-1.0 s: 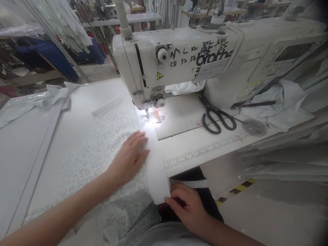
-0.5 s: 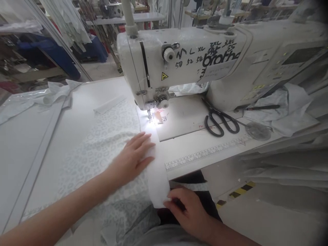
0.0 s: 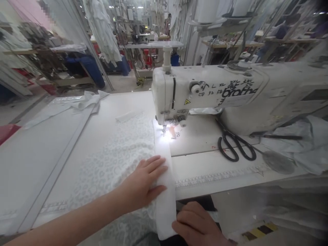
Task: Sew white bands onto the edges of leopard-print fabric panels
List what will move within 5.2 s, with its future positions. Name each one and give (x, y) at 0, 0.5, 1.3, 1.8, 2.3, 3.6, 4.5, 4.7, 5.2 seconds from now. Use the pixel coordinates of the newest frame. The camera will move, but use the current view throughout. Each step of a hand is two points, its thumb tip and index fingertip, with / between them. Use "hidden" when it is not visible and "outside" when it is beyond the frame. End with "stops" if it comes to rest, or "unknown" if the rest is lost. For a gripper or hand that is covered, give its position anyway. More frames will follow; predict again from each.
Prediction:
leopard-print fabric panel: (110, 171) (121, 158) (120, 152) (121, 167) (122, 175) (126, 178) (117, 152) (117, 151) (122, 132)
white fabric band: (165, 181) (161, 160) (164, 155) (165, 166) (167, 178) (172, 182) (164, 160) (162, 152) (160, 135)
left hand: (162, 186)/(169, 169) (161, 156)/(164, 144) (161, 191)/(169, 163) (170, 236)/(177, 225) outside outside (154, 165)/(159, 150) (159, 178)/(169, 168) (158, 159)/(165, 155)
right hand: (180, 228)/(174, 228) (172, 173)/(168, 182) (189, 209)/(179, 205) (179, 228)/(173, 220) (181, 245)/(175, 236) outside (179, 201)/(173, 209) (175, 185)/(171, 192) (171, 154)/(167, 160)

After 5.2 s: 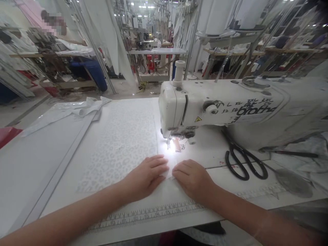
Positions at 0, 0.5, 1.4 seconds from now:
leopard-print fabric panel: (126, 145) (128, 130) (124, 128)
white fabric band: (166, 149) (159, 129) (158, 126)
left hand: (164, 177)/(171, 172) (161, 153)/(169, 150) (159, 152)/(167, 147)
right hand: (178, 172)/(174, 178) (175, 157)/(170, 154) (175, 157)/(169, 151)

